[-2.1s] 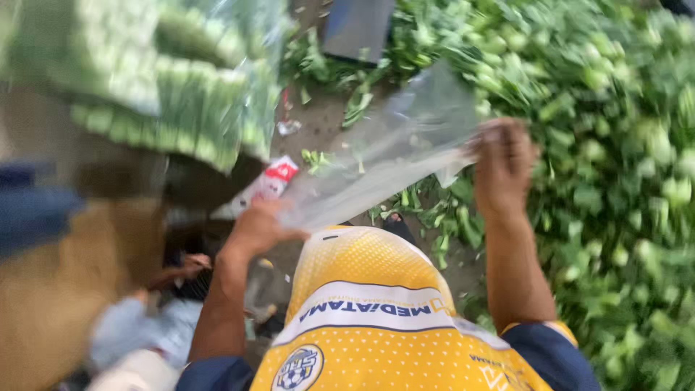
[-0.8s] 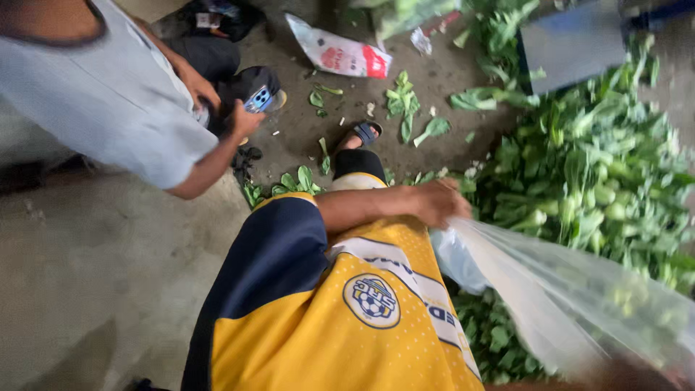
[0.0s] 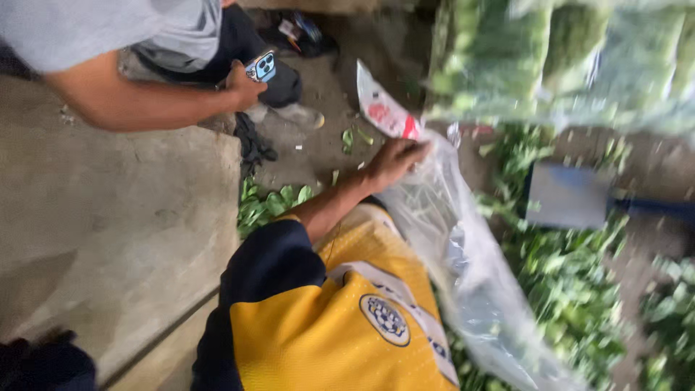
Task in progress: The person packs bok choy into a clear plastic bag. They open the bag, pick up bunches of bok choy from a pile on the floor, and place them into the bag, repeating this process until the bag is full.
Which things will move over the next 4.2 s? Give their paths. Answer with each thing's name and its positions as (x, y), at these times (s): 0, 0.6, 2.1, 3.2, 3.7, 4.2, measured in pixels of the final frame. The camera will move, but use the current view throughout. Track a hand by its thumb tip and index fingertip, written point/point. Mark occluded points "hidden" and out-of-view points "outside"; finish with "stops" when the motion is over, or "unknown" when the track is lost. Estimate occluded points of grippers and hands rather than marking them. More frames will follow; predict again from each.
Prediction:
clear plastic bag: (467, 261) (400, 158) (422, 325) (429, 338) outside (428, 306)
left hand: (433, 145)/(428, 160) (445, 226)/(462, 209) (432, 266)/(448, 266) (465, 262)/(511, 266) (539, 328)/(590, 334) (433, 235)/(448, 230)
right hand: (558, 356)/(564, 351) (422, 218)/(430, 206) outside outside outside (386, 368)/(397, 374)

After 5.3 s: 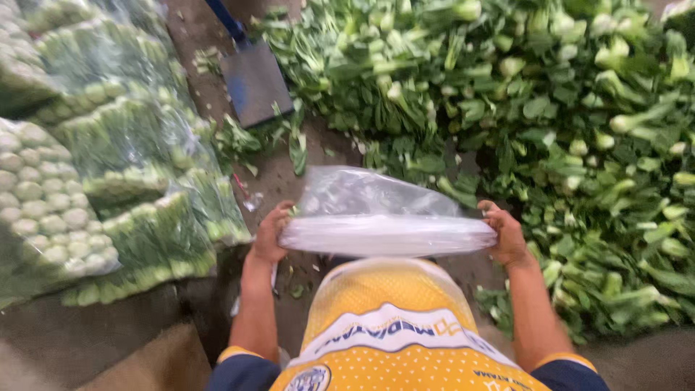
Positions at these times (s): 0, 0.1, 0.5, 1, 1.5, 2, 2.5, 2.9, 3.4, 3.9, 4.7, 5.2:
clear plastic bag: (382, 217) (383, 221) (418, 202) (414, 224) (414, 223) (411, 221) (401, 233) (376, 248) (388, 244) (304, 224) (317, 181) (315, 211)
left hand: (296, 208)/(304, 195) (298, 218)/(296, 191) (338, 216)/(338, 196) (345, 235)/(342, 216) (342, 188)/(348, 188) (335, 207)/(335, 189) (316, 216)/(315, 190) (317, 216)/(317, 211) (325, 245)/(322, 231) (294, 269)/(300, 266) (296, 215)/(298, 213) (307, 238)/(315, 244)
right hand: (465, 212)/(459, 203) (474, 221)/(478, 206) (497, 198)/(504, 189) (502, 254)/(515, 240) (500, 233)/(486, 220) (490, 234)/(498, 222) (490, 253)/(505, 241) (449, 252)/(441, 240) (453, 231)/(461, 218) (379, 202)/(384, 195) (473, 175)/(476, 169) (353, 157)/(360, 150)

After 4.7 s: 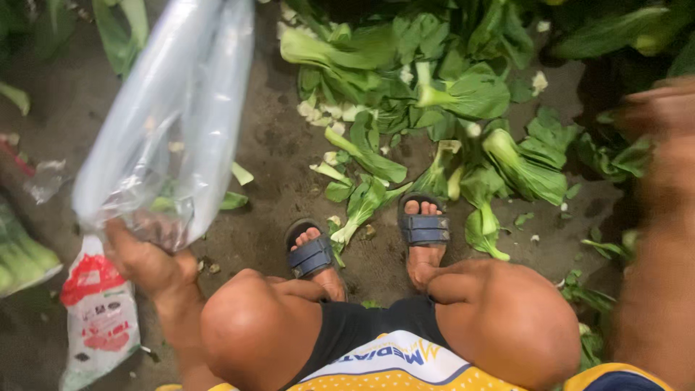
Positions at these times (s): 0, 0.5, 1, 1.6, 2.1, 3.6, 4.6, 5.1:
clear plastic bag: (174, 119) (183, 205) (196, 187) (229, 160) (277, 156) (237, 175) (199, 176) (200, 173)
bunch of bok choy: hidden hidden hidden hidden hidden hidden (328, 178) (367, 159)
left hand: (106, 224)/(116, 214) (151, 282)/(176, 292) (164, 262)/(184, 275) (158, 223)/(174, 235) (196, 195)/(203, 187) (235, 198)/(162, 182) (274, 144)/(267, 115) (342, 167)/(349, 136)
right hand: (604, 116)/(614, 98) (278, 52)/(297, 31) (322, 57)/(325, 17) (607, 134)/(653, 109) (409, 91)/(402, 84) (353, 132)/(355, 85) (398, 221)/(375, 200) (451, 240)/(456, 213)

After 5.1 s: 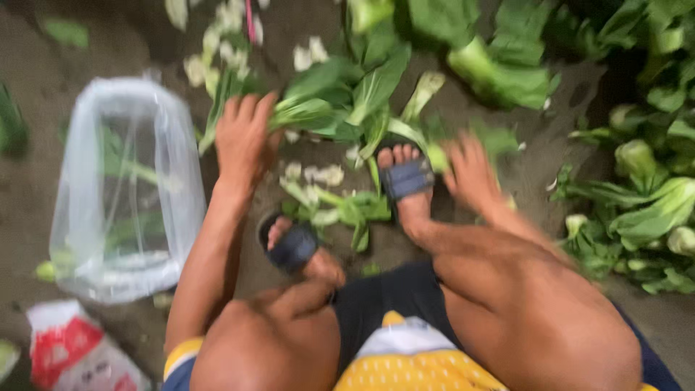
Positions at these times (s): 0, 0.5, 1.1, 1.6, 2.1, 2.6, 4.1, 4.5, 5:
clear plastic bag: (128, 190) (128, 190) (128, 190) (128, 190) (128, 190) (128, 190) (131, 130) (113, 134) (129, 140)
bunch of bok choy: (309, 106) (312, 134) (246, 69) outside (109, 95) (114, 153) (118, 155) (138, 189) (135, 216)
left hand: (283, 125)/(277, 83) (309, 155)/(299, 84) (279, 72)/(252, 40) (264, 16)/outside (133, 110)/(55, 78) (120, 177)/(74, 158) (135, 225)/(115, 225) (113, 213)/(132, 205) (119, 206)/(121, 201)
right hand: (432, 169)/(430, 137) (469, 107)/(495, 71) outside outside outside (129, 122)/(101, 49) (166, 140)/(60, 115) (178, 165)/(101, 161) (160, 194)/(93, 220)

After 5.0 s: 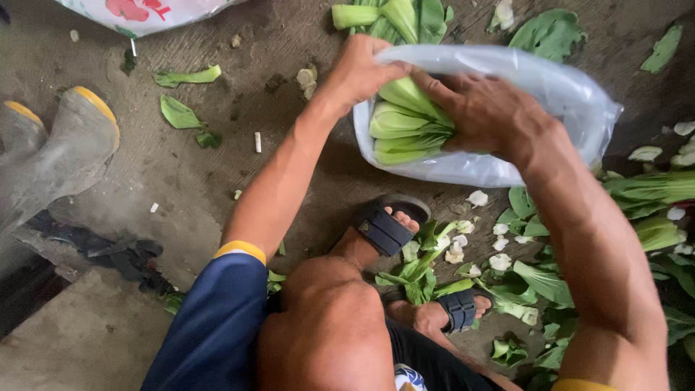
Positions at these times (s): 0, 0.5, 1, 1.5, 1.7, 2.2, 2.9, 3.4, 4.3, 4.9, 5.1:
clear plastic bag: (489, 114) (481, 111) (484, 116) (473, 118) (473, 118) (478, 115) (490, 180) (499, 220) (536, 269) stops
bunch of bok choy: (413, 122) (450, 112) (463, 114) (457, 119) (454, 114) (439, 112) (427, 166) (446, 177) (464, 189) stops
bunch of bok choy: hidden hidden hidden hidden hidden hidden hidden hidden (599, 198) (611, 342) (543, 292)
left hand: (401, 69)/(397, 58) (367, 140)/(359, 121) (369, 154)/(367, 131) (372, 134)/(353, 124) (375, 135)/(356, 121) (384, 70)/(366, 39) (414, 99)/(432, 85) (417, 200)/(451, 151) (498, 257)/(536, 235) (545, 349)/(599, 301) (545, 323)/(565, 278)
right hand: (440, 157)/(410, 73) (400, 159)/(393, 136) (392, 153)/(389, 125) (390, 134)/(395, 102) (397, 116)/(379, 93) (410, 90)/(420, 55) (417, 134)/(422, 95) (549, 236)/(574, 219) (656, 192)/(684, 216) outside/(683, 385) outside/(664, 361)

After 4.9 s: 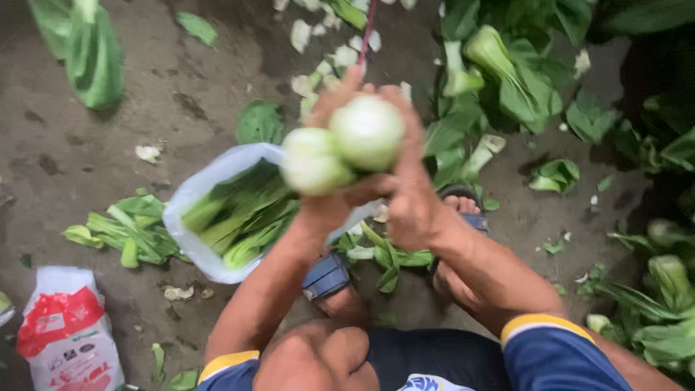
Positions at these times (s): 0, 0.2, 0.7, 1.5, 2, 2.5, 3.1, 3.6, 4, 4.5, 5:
clear plastic bag: (255, 212) (255, 212) (255, 212) (255, 212) (280, 187) (296, 168) (307, 160) (314, 167) (318, 168) (305, 155) (309, 166)
bunch of bok choy: (345, 147) (308, 181) (240, 200) (268, 214) (275, 171) (329, 162) (331, 159) (338, 154) (338, 154) (344, 141) (346, 149)
left hand: (380, 193)/(349, 118) (338, 191)/(319, 144) (259, 210)/(234, 170) (304, 233)/(280, 200) (290, 213)/(273, 165) (337, 182)/(318, 156) (363, 147)/(335, 91) (365, 169)/(363, 153) (379, 157)/(367, 127) (369, 132)/(358, 98) (200, 229)/(189, 221)
right hand: (403, 199)/(400, 89) (410, 159)/(366, 104) outside (287, 195)/(283, 147) (360, 127)/(356, 115) (368, 111)/(374, 98) (386, 103)/(388, 94) (397, 131)/(405, 118) (397, 137)/(400, 128) (382, 79)/(390, 81) (424, 110)/(421, 105)

